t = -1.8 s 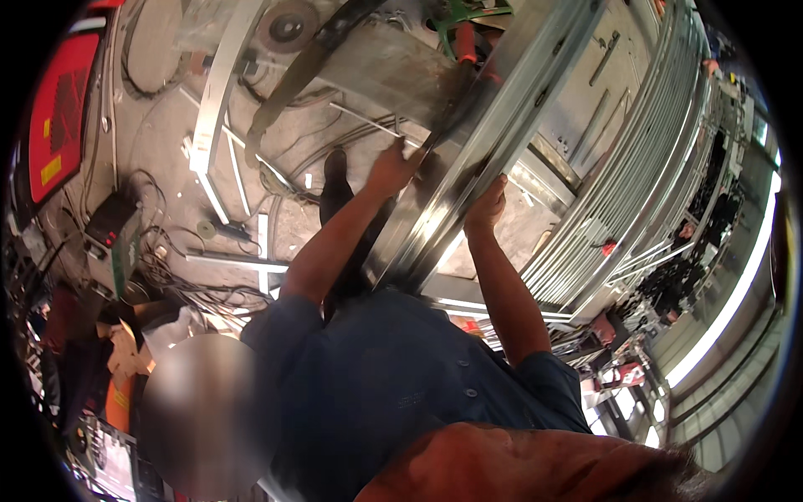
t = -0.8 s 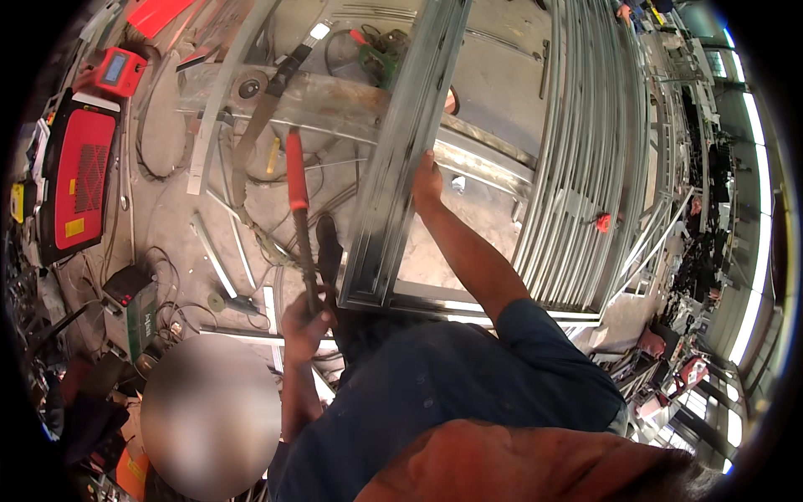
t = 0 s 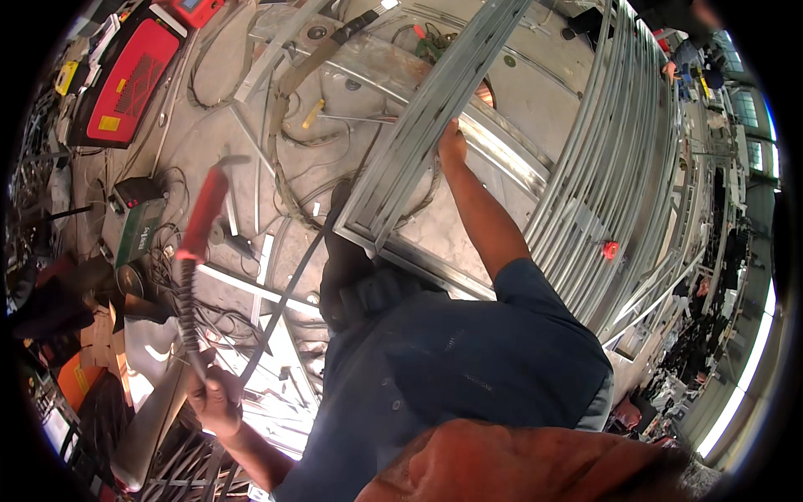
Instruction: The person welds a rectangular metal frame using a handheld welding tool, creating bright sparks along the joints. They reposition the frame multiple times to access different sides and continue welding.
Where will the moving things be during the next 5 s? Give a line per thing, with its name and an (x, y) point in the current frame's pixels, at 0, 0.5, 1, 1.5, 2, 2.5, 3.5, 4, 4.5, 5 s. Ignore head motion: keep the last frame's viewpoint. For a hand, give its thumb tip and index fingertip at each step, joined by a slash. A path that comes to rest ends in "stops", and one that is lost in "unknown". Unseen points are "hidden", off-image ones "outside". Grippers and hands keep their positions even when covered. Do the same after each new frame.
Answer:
red-handled welding torch: (201, 232) (254, 275) (304, 227) (357, 197) (338, 212) (364, 200) (479, 205) (431, 251) (458, 257) (485, 254)
thick olive sleeved cable: (274, 157) (274, 157) (274, 157) (274, 157) (297, 217) (304, 223) (305, 200) (306, 114) stops
left hand: (210, 379)/(209, 345) (247, 312)/(253, 304) (301, 273)/(311, 272) (351, 236)/(357, 234) (338, 228)/(342, 231) (363, 211)/(365, 209) (315, 214)/(305, 203) (370, 310)/(368, 302) (397, 295)/(399, 278) (469, 265)/(462, 259)
right hand: (452, 118)/(446, 133) (389, 255)/(378, 254) (378, 301)/(382, 299) (415, 236)/(418, 241) (416, 209)/(420, 210) (383, 225)/(384, 211) (456, 209)/(462, 206) (410, 276)/(408, 274) (428, 307)/(433, 297) (432, 305)/(436, 300)

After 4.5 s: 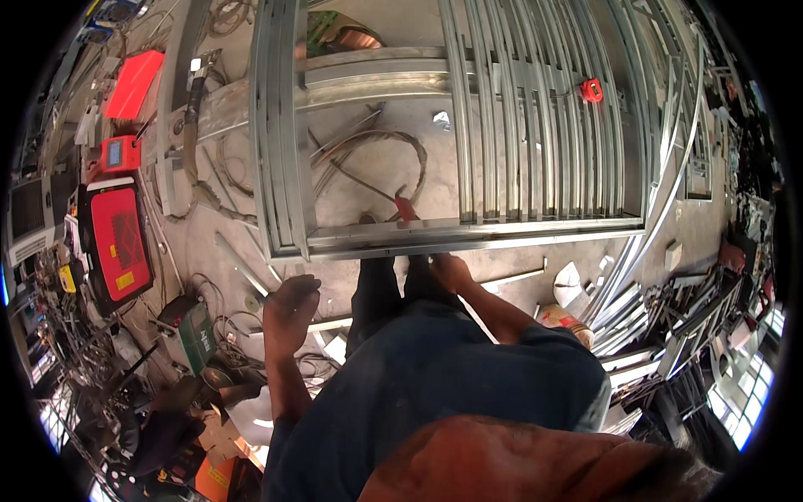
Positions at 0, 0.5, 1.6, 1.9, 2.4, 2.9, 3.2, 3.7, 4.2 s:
red-handled welding torch: (406, 210) (427, 185) hidden hidden hidden outside outside outside outside
left hand: (319, 297)/(317, 279) (429, 209)/(424, 206) (357, 101)/(361, 100) (348, 103)/(351, 101) (341, 117)/(343, 114) (379, 138)/(384, 135) (301, 143)/(287, 130) (314, 143)/(295, 130) (309, 143)/(292, 128)
right hand: (430, 269)/(434, 256) (438, 263)/(443, 255) (448, 131)/(442, 132) (356, 60)/(360, 60) (329, 63)/(332, 73) (318, 10)/(317, 14) outside outside (328, 12)/(328, 16)

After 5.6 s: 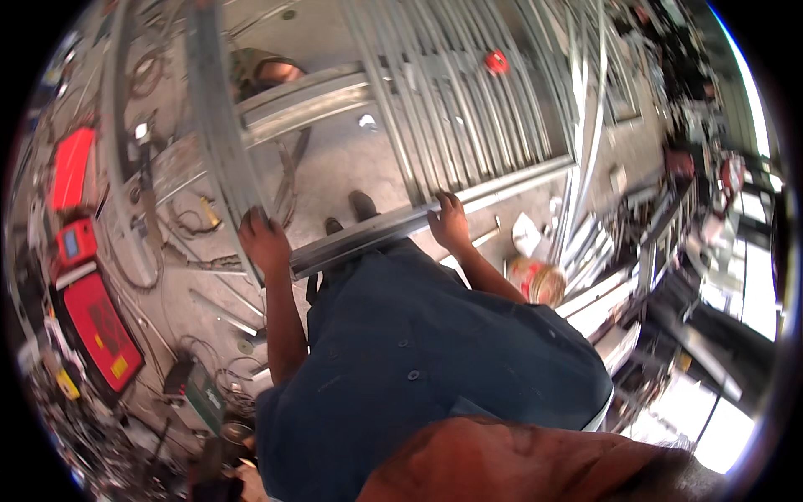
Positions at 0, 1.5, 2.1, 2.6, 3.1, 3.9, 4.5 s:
silver laser welding gun: (143, 136) (143, 136) (143, 136) (143, 136) (141, 139) (132, 188) (178, 213)
thick olive sleeved cable: (194, 264) (194, 264) (194, 264) (194, 264) (194, 264) (227, 287) (258, 307)
rectangular metal frame with bars: (383, 88) (439, 84) (385, 83) (351, 60) (330, 37) stops
left hand: (271, 220)/(257, 206) (410, 239)/(401, 226) (420, 235)/(409, 221) (205, 230)/(190, 223) (155, 171)/(137, 170) (154, 202)/(151, 210) (208, 235)/(203, 244)
right hand: (429, 212)/(437, 194) (527, 176)/(513, 181) (528, 172)/(514, 175) (515, 145)/(526, 151) (232, 107)/(254, 100) (230, 115)/(251, 106) (232, 114)/(255, 107)

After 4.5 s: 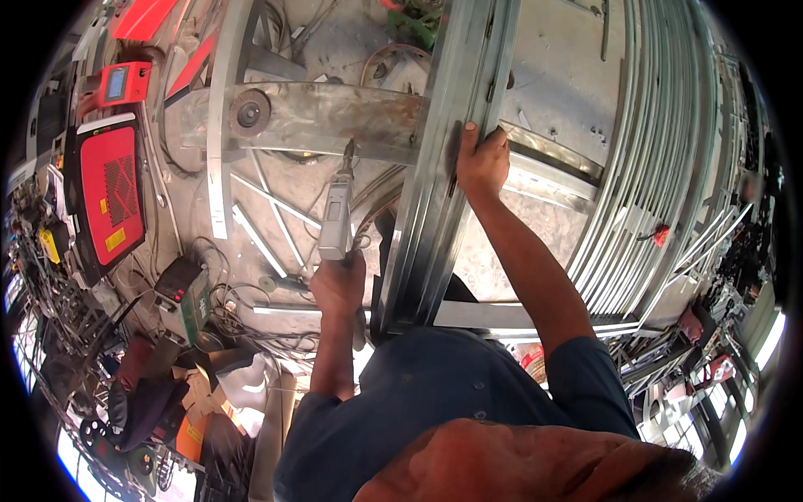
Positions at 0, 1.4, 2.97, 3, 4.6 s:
silver laser welding gun: (336, 216) (345, 223) (470, 376) (470, 378) (454, 375)
thick olive sleeved cable: (359, 329) hidden (362, 394) (362, 393) hidden
left hand: (357, 253)/(342, 255) (366, 258)/(356, 263) (438, 370)/(434, 349) (437, 371)/(433, 351) (416, 361)/(419, 348)
right hand: (467, 126)/(490, 133) (468, 128)/(491, 135) (494, 362)/(502, 356) (494, 365)/(501, 360) (480, 373)/(492, 359)

